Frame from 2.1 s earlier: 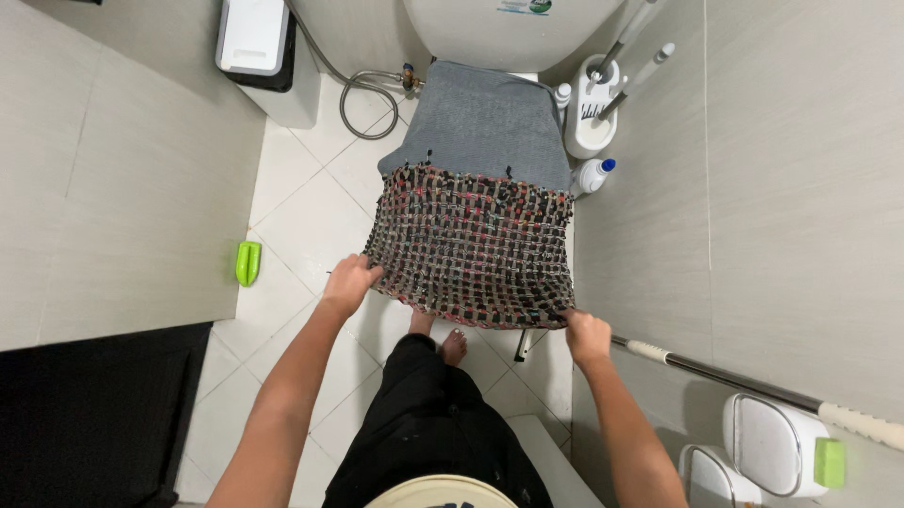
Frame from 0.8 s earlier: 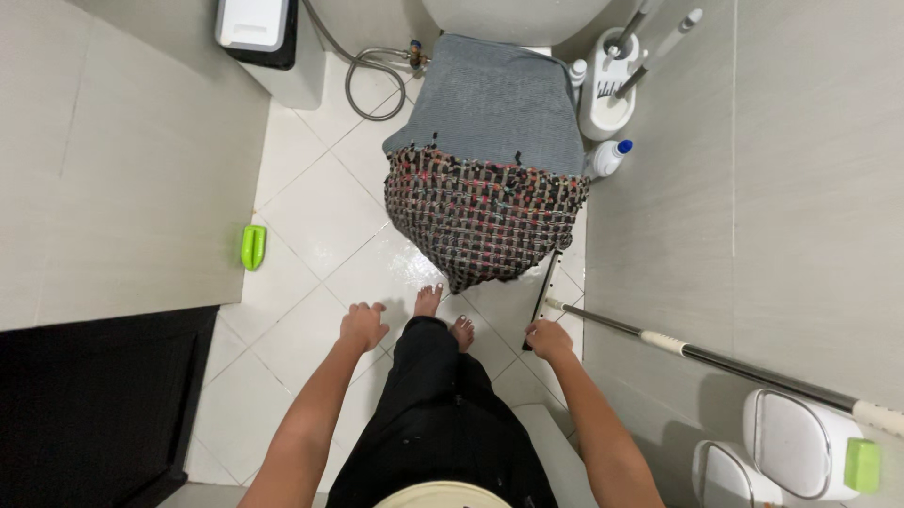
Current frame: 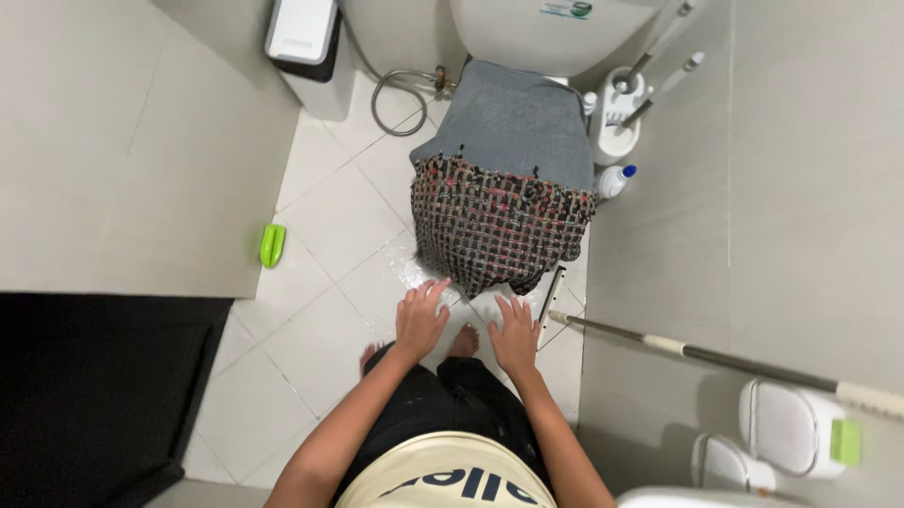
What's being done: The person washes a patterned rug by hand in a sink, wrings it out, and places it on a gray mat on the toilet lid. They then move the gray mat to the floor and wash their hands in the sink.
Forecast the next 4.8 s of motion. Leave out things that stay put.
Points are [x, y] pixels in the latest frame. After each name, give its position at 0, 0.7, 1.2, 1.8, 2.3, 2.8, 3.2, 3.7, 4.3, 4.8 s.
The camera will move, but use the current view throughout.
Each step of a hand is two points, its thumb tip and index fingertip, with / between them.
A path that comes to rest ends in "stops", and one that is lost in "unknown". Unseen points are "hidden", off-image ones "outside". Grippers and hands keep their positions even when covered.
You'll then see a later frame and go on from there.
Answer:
patterned woven rug: [497, 226] [497, 226] [497, 226] [497, 226] [497, 226] [487, 272] [479, 283] [446, 265] [389, 314] [373, 271]
left hand: [443, 309]/[445, 280] [336, 361]/[338, 326] [348, 402]/[355, 367] [399, 368]/[404, 337] [420, 268]/[420, 244] [426, 233]/[424, 203] [404, 228]/[408, 211] [364, 238]/[368, 228] [269, 264]/[265, 252] [254, 252]/[245, 233]
right hand: [491, 324]/[500, 296] [341, 375]/[350, 348] [350, 419]/[359, 393] [426, 408]/[433, 391] [486, 302]/[487, 287] [531, 263]/[529, 227] [541, 255]/[545, 238] [518, 307]/[521, 297] [452, 350]/[458, 336] [413, 267]/[427, 241]

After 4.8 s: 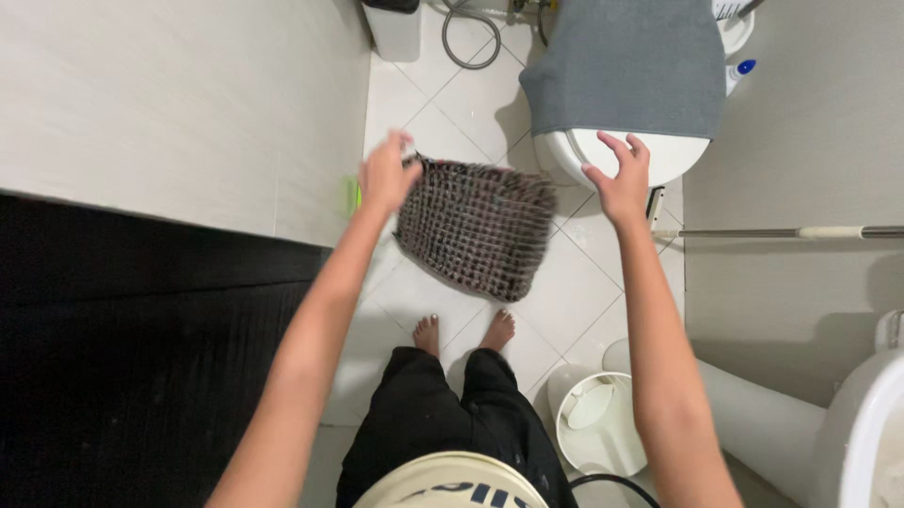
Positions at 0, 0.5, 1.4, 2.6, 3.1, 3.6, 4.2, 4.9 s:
left hand: [415, 171]/[404, 151] [403, 273]/[391, 253] [420, 268]/[417, 238] [499, 156]/[492, 123] [461, 185]/[454, 152] [466, 193]/[459, 160] [506, 157]/[506, 124] [470, 158]/[461, 125]
right hand: [589, 177]/[605, 147] [520, 280]/[533, 255] [482, 308]/[479, 291] [534, 199]/[530, 182] [532, 221]/[535, 210] [524, 220]/[528, 212] [526, 200]/[522, 187] [501, 185]/[495, 157]

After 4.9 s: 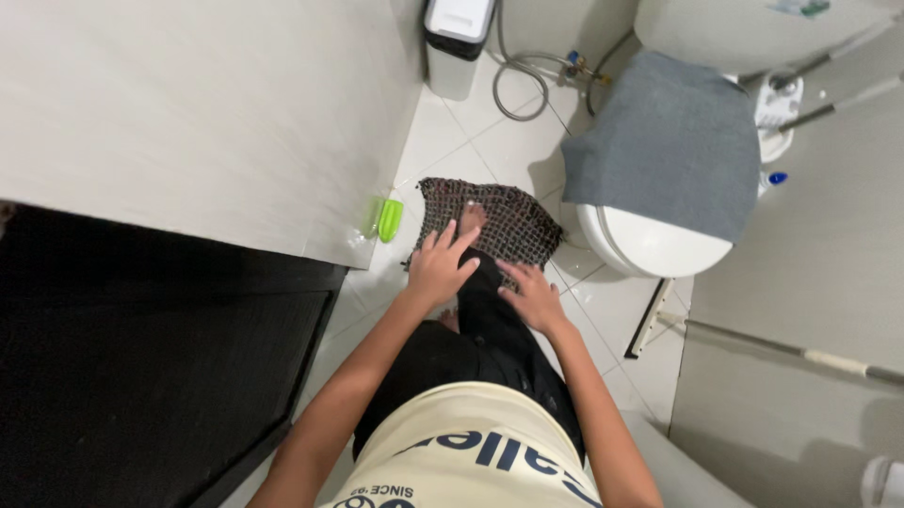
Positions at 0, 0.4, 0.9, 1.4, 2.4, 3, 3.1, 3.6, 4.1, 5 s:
gray mat: [664, 148] [664, 148] [664, 148] [664, 148] [664, 148] [664, 148] [664, 148] [670, 140] [658, 172] [723, 242]
left hand: [475, 263]/[475, 228] [454, 265]/[451, 233] [465, 266]/[467, 234] [469, 291]/[478, 259] [493, 287]/[497, 251] [556, 279]/[563, 250] [584, 255]/[588, 230] [571, 188]/[560, 190] [555, 207]/[543, 224] [607, 161]/[595, 162]
right hand: [501, 290]/[502, 260] [484, 289]/[479, 262] [501, 296]/[502, 269] [514, 308]/[518, 275] [523, 314]/[527, 278] [602, 313]/[614, 288] [629, 305]/[637, 287] [706, 246]/[696, 248] [719, 264]/[702, 267] [829, 308]/[835, 320]

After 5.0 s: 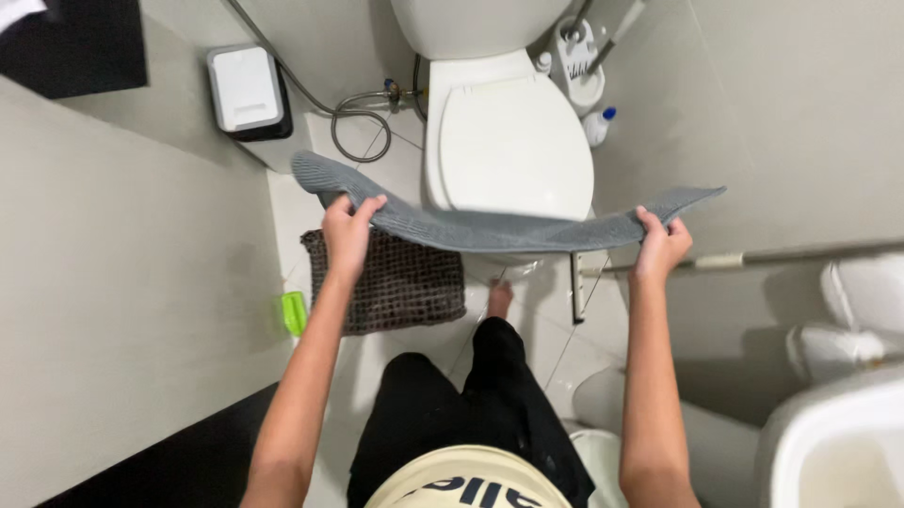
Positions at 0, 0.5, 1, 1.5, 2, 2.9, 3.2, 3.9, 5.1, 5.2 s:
gray mat: [497, 231] [431, 373] [411, 416] [361, 434] [334, 449] stops
left hand: [378, 198]/[374, 200] [321, 307]/[318, 314] [301, 354]/[298, 367] [293, 441]/[286, 459] [290, 440]/[281, 437] [401, 437]/[397, 400] [494, 470]/[501, 433] [740, 487]/[760, 475] [783, 432]/[810, 429] [781, 432]/[811, 433]
right hand: [642, 211]/[650, 219] [577, 325]/[581, 332] [547, 334]/[555, 343] [525, 403]/[532, 411] [487, 404]/[505, 387] [472, 438]/[473, 402] [551, 489]/[554, 458] [743, 480]/[756, 473] [768, 449]/[788, 443] [766, 447]/[772, 437]

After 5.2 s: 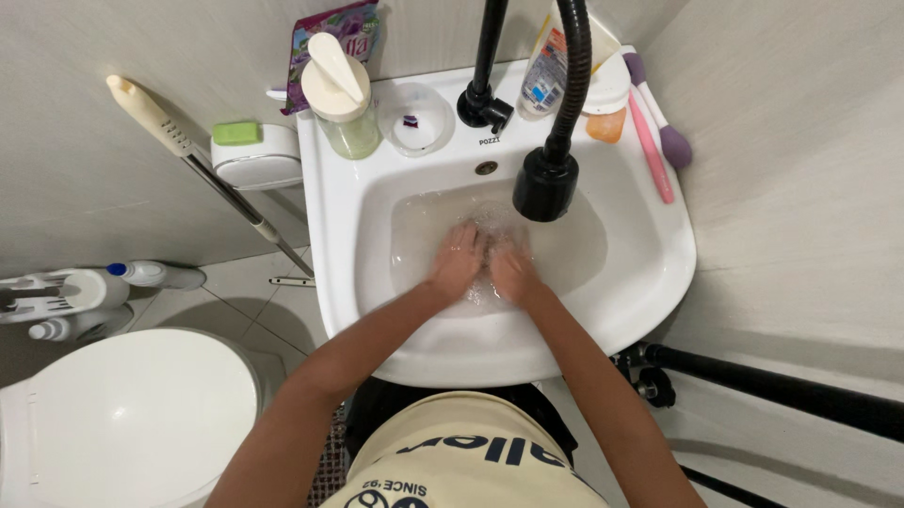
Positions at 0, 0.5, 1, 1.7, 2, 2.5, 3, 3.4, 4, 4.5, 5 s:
left hand: [472, 261]/[480, 236] [470, 272]/[479, 246] [513, 232]/[522, 210] [517, 243]/[516, 217] [545, 256]/[551, 226] [516, 264]/[518, 238] [391, 30]/outside [379, 33]/[376, 23] [373, 60]/[372, 45] [384, 62]/[373, 61] [374, 113]/[358, 78]
right hand: [491, 269]/[490, 254] [492, 273]/[490, 248] [526, 217]/[492, 204] [515, 221]/[485, 199] [533, 220]/[490, 188] [517, 218]/[480, 199] [415, 149]/[371, 165] [398, 132]/[363, 140] [386, 117]/[343, 123] [382, 123]/[335, 128] [428, 146]/[376, 147]

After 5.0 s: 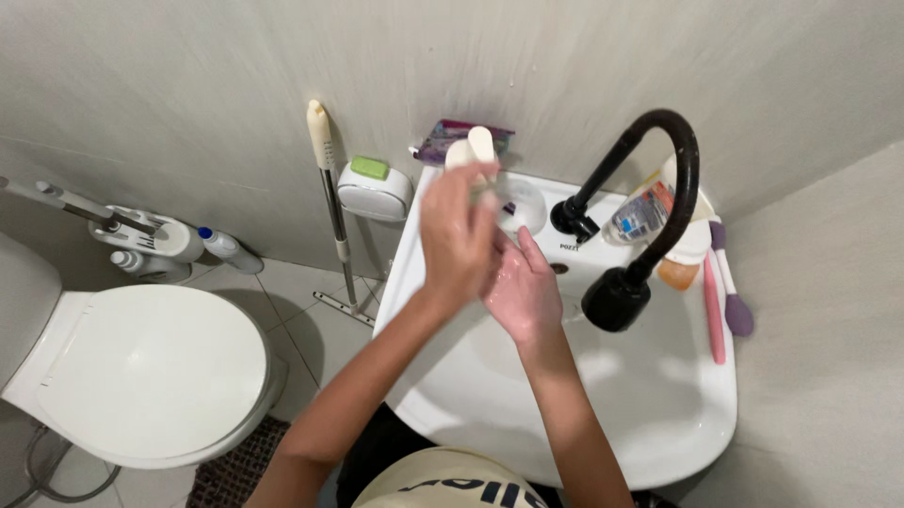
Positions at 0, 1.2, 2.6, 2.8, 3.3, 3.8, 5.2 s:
left hand: [494, 201]/[488, 167] [609, 393]/[633, 332] [604, 334]/[603, 319] [591, 334]/[587, 333] [605, 339]/[609, 315] [618, 383]/[630, 337] [573, 342]/[593, 308]
right hand: [522, 231]/[475, 217] [592, 325]/[529, 298] [609, 307]/[553, 282] [572, 287]/[561, 299] [599, 292]/[566, 274] [623, 314]/[596, 280] [610, 306]/[587, 276]

